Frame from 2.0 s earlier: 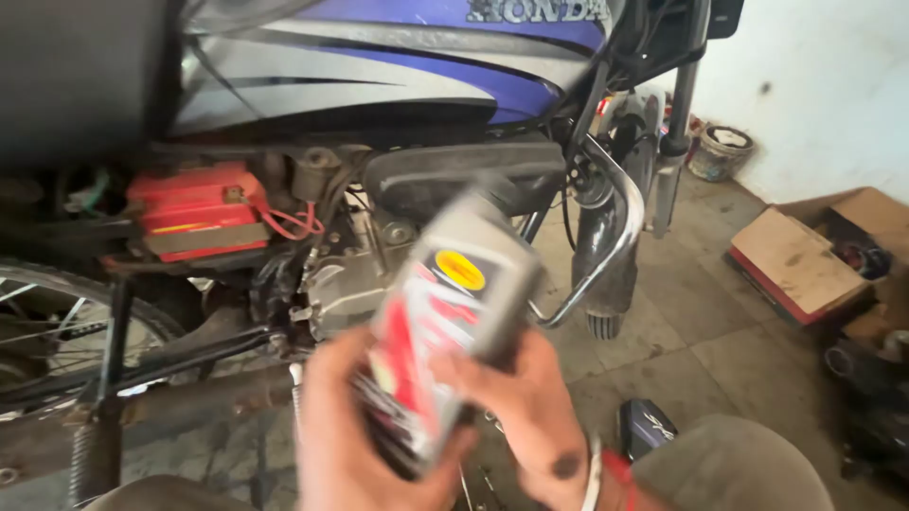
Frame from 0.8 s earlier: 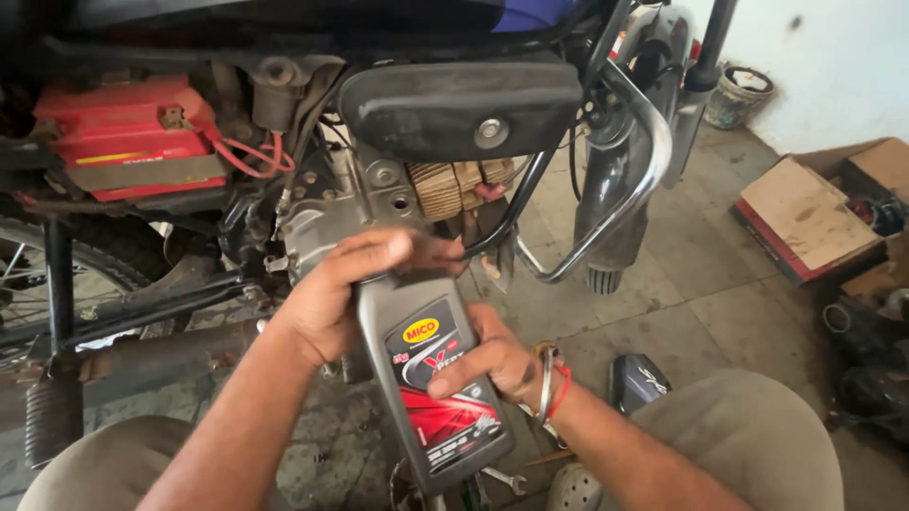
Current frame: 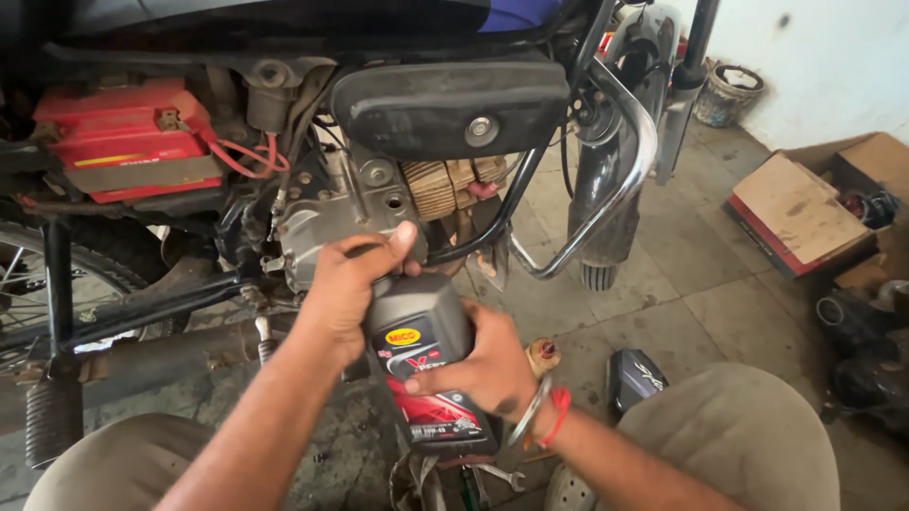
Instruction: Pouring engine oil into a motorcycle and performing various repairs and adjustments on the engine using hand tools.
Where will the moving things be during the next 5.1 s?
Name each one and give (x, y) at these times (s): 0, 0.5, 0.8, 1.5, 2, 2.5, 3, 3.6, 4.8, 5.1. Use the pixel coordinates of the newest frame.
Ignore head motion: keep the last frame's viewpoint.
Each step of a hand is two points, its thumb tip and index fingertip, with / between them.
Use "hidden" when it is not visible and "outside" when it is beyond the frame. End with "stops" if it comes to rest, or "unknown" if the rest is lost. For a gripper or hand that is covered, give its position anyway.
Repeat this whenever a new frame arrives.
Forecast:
grey engine oil bottle: (426, 362) (449, 394) (446, 372) (434, 347) (443, 326) (435, 255) (417, 239) (420, 233) (432, 268) (430, 280)
black bottle cap: hidden hidden hidden (364, 249) (314, 246) (370, 230) (362, 229) (412, 299) (458, 223) (415, 217)
silver foil seal: hidden hidden hidden hidden (407, 241) (419, 188) (392, 169) (396, 176) (406, 222) (405, 227)
left hand: (407, 232)/(407, 260) (389, 263)/(384, 297) (422, 241)/(417, 268) (301, 189)/(356, 233) (260, 177)/(304, 210) (402, 217)/(392, 207) (411, 238)/(368, 200) (430, 285)/(408, 276) (448, 226)/(419, 218) (441, 234)/(416, 215)
right hand: (413, 384)/(420, 323) (467, 415)/(426, 354) (433, 398)/(434, 327) (416, 375)/(453, 316) (438, 366)/(452, 290) (431, 276)/(434, 217) (427, 257)/(431, 194) (407, 337)/(401, 288) (458, 244)/(468, 208) (423, 240)/(412, 189)

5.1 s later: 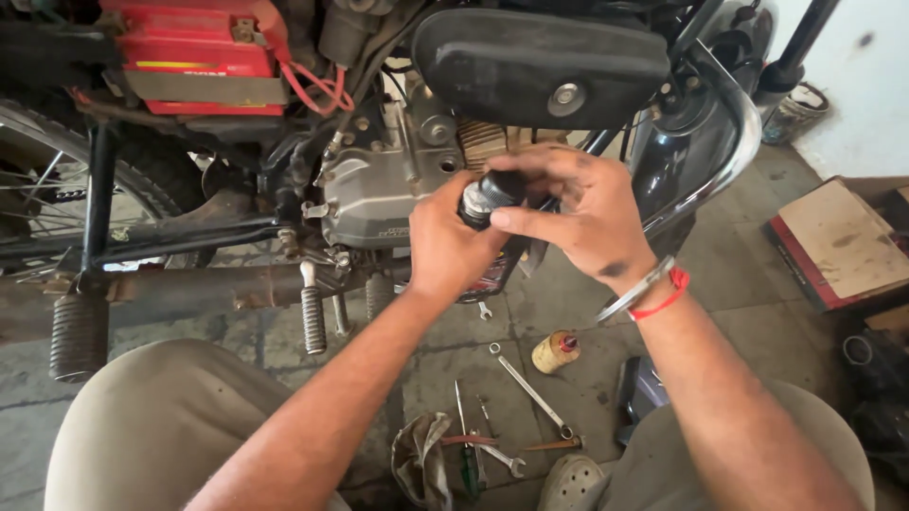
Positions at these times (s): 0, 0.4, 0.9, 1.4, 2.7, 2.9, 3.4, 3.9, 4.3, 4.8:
grey engine oil bottle: (490, 258) (496, 262) (506, 262) (516, 262) (512, 261) (512, 263) stops
black bottle cap: (501, 187) (475, 196) (490, 196) (515, 204) hidden hidden hidden hidden hidden hidden
silver foil seal: (476, 199) hidden hidden hidden (494, 213) (495, 213) (493, 216) (496, 219) (494, 222) (528, 101)
left hand: (514, 212)/(489, 188) (514, 211)/(486, 192) (515, 219)/(496, 192) (515, 227)/(498, 201) (518, 230)/(504, 208) (516, 229)/(499, 207) (519, 224)/(496, 209) (524, 230)/(503, 210) (524, 229)/(504, 192) (531, 222)/(509, 217)
right hand: (506, 214)/(503, 157) (501, 230)/(484, 185) (504, 223)/(491, 182) (498, 232)/(510, 199) (524, 219)/(506, 208) (520, 213)/(506, 203) (515, 219)/(497, 197) (523, 215)/(516, 200) (522, 233)/(537, 223) (536, 97)/(560, 94)

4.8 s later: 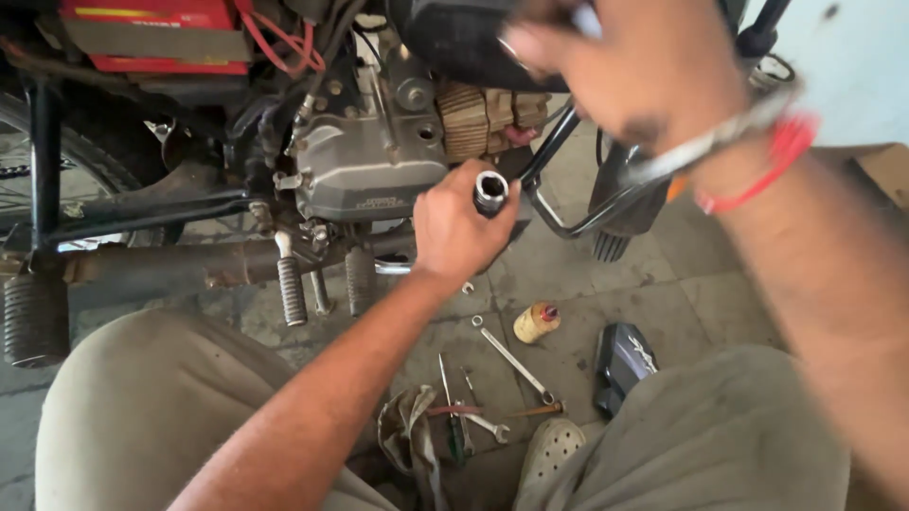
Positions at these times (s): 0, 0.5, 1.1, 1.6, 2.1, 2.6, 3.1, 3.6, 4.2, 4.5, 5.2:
grey engine oil bottle: (504, 230) (512, 216) (507, 208) (569, 211) (513, 189) (500, 179) (503, 177) stops
left hand: (516, 185)/(493, 181) (519, 167)/(494, 167) (528, 147)/(501, 155) (601, 155)/(565, 132) (527, 188)/(493, 155) (500, 172)/(484, 149) (498, 165)/(488, 151) (497, 162)/(488, 149) (492, 157)/(489, 154) stops
right hand: (523, 45)/(547, 43) (510, 304)/(527, 303) (469, 329)/(498, 279) (533, 279)/(551, 237) (503, 250)/(539, 235) (502, 239)/(546, 215) (507, 237)/(550, 213) (512, 235)/(557, 208) (518, 232)/(563, 198) stops

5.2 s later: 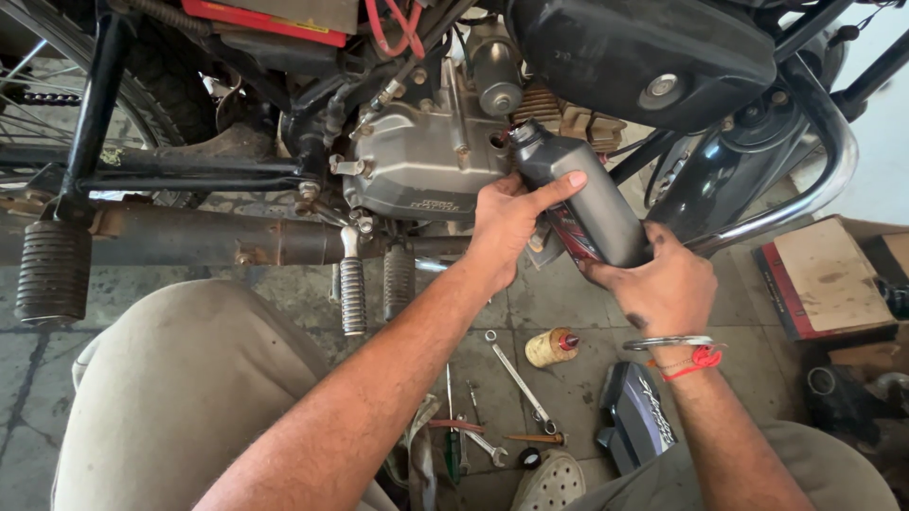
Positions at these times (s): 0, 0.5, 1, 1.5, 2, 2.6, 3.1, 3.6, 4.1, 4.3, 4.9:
grey engine oil bottle: (582, 200) (585, 200) (587, 200) (589, 200) (592, 199) (593, 199) (596, 199) stops
left hand: (576, 182)/(564, 172) (577, 181)/(563, 178) (577, 180)/(564, 183) (577, 178)/(567, 185) (579, 175)/(562, 192) (578, 174)/(556, 196) (579, 171)/(560, 195) (578, 170)/(559, 193) (579, 170)/(566, 188) stops
right hand: (585, 265)/(635, 236) (588, 266)/(642, 231) (591, 266)/(648, 225) (592, 266)/(648, 223) (596, 270)/(651, 224) (603, 272)/(652, 227) (604, 272)/(653, 227) (605, 268)/(652, 223) (608, 268)/(655, 221) (608, 270)/(655, 222) (611, 270)/(663, 218)

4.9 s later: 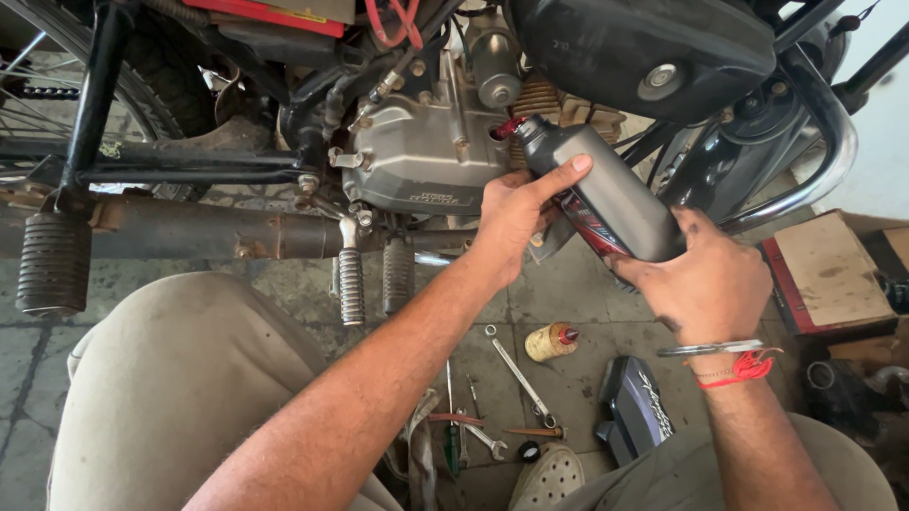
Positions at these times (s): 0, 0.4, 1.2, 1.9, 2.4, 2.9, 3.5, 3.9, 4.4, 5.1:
right hand: (614, 265)/(666, 213) (617, 265)/(674, 212) (620, 261)/(679, 203) (625, 260)/(682, 199) (627, 258)/(683, 197) (629, 255)/(688, 193) (630, 255)/(687, 191) (636, 252)/(689, 190) stops

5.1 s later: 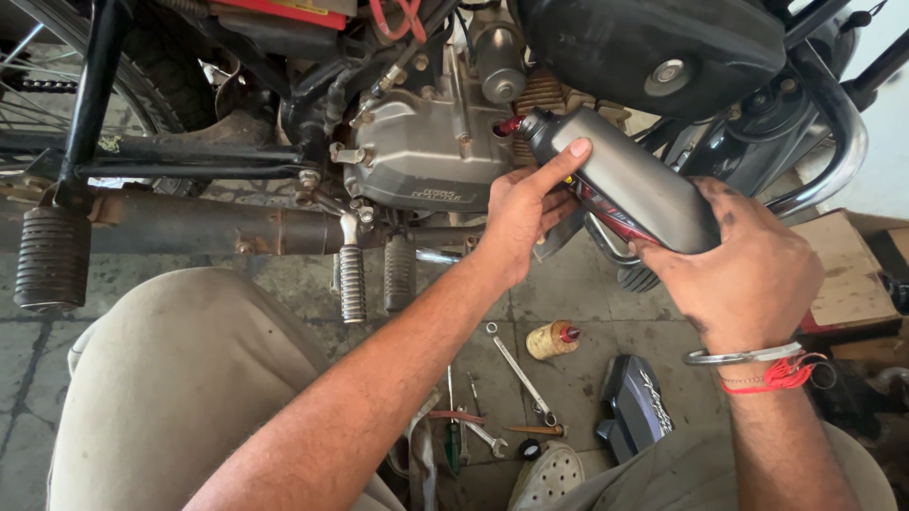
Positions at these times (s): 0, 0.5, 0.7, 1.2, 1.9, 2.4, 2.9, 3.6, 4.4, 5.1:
grey engine oil bottle: (622, 182) (623, 181) (623, 180) (625, 179) (625, 178) (626, 177) (625, 177) (624, 173) (620, 166) (613, 159)
left hand: (574, 150)/(572, 171) (572, 149)/(570, 170) (572, 148)/(567, 169) (571, 146)/(569, 169) (570, 147)/(579, 166) (567, 145)/(580, 167) (565, 145)/(581, 162) (559, 142)/(576, 156) (547, 138)/(566, 156) (534, 135)/(566, 156)
right hand: (644, 246)/(699, 188) (645, 242)/(702, 183) (645, 241)/(702, 181) (649, 237)/(705, 171) (650, 236)/(706, 167) (648, 232)/(706, 165) (649, 227)/(702, 160) (646, 220)/(700, 154) (647, 215)/(687, 144) (641, 206)/(673, 126)

